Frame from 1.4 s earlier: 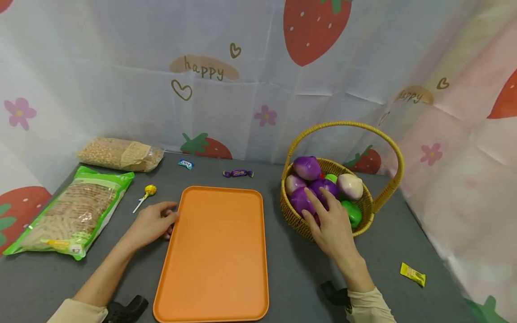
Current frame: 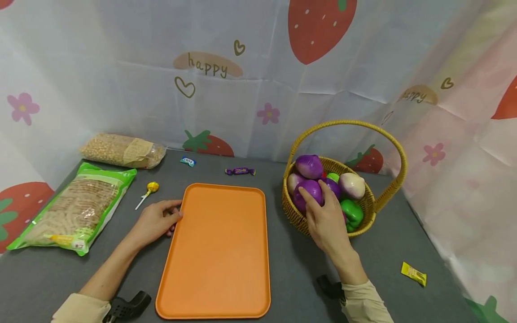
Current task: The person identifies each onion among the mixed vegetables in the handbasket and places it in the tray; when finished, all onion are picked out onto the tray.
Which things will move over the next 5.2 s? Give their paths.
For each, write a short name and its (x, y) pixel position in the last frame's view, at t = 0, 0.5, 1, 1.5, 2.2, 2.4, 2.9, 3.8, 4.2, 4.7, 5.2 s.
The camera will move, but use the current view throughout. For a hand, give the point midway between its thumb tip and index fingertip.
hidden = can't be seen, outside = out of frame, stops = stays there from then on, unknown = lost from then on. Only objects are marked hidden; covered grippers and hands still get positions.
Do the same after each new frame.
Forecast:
large purple onion: (308, 196) (274, 214) (206, 273) (186, 275) (181, 276) stops
right hand: (297, 195) (265, 215) (202, 270) (187, 270) (188, 267) (198, 264) (284, 216) (319, 209) (317, 209) (313, 211) (315, 204)

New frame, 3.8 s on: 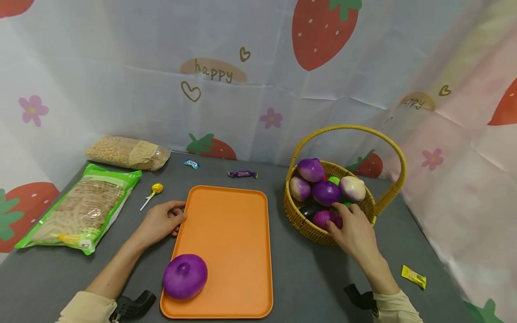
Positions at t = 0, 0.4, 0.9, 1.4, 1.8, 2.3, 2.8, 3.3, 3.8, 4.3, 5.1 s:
magenta onion: (327, 221) (327, 221) (324, 219) (326, 214) (313, 218) (260, 259) (237, 279) (233, 277) (227, 275) stops
right hand: (321, 211) (319, 211) (315, 214) (317, 207) (298, 212) (250, 257) (231, 273) (232, 271) (229, 271) (230, 270) (301, 179)

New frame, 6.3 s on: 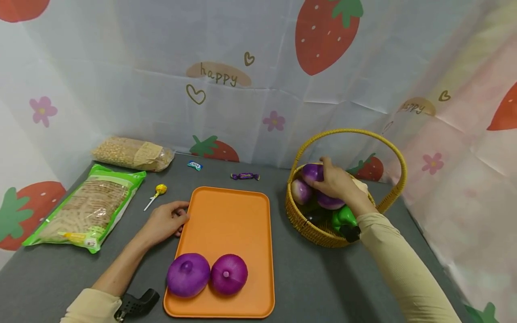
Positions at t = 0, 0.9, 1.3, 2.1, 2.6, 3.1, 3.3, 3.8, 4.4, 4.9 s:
dark purple onion: (315, 175) (303, 199) (278, 229) (261, 243) (258, 244) (257, 248) stops
right hand: (308, 171) (299, 198) (274, 227) (259, 240) (255, 242) (255, 245) (254, 245) (255, 246) (273, 225) (320, 186)

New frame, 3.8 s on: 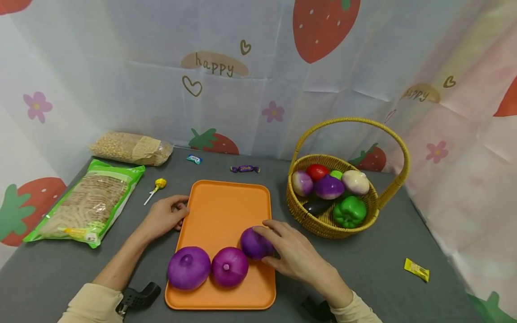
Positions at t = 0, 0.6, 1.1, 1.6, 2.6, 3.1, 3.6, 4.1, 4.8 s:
white onion: (355, 182) (355, 182) (355, 182) (352, 182) (351, 183) (352, 184) (325, 190) (275, 201) (257, 212)
right hand: (255, 239) (273, 218) (321, 178) (341, 174) (342, 181) (341, 179) (316, 190) (271, 202) (255, 209)

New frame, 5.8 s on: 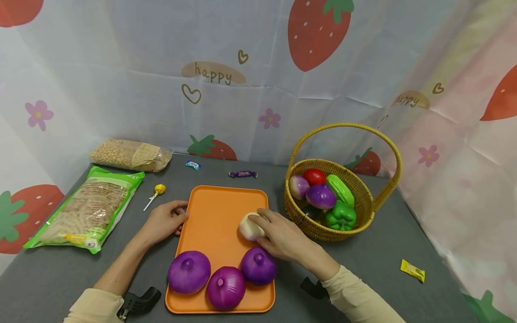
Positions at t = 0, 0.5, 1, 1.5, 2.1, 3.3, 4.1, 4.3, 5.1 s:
dark purple onion: (321, 197) (321, 197) (321, 197) (320, 196) (319, 196) (239, 222) (221, 246) (220, 247) (224, 248)
right hand: (251, 223) (257, 216) (299, 186) (314, 188) (312, 189) (238, 219) (219, 242) (218, 244) (223, 244)

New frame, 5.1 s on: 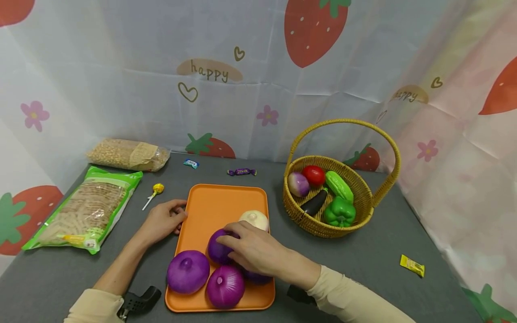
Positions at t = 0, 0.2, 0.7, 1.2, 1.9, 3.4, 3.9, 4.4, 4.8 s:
purple and white onion: (298, 184) (298, 184) (298, 184) (298, 184) (297, 183) (260, 186) (238, 192) (231, 201) (231, 201)
right hand: (222, 242) (222, 243) (257, 193) (298, 166) (288, 184) (257, 184) (237, 190) (230, 196) (230, 196)

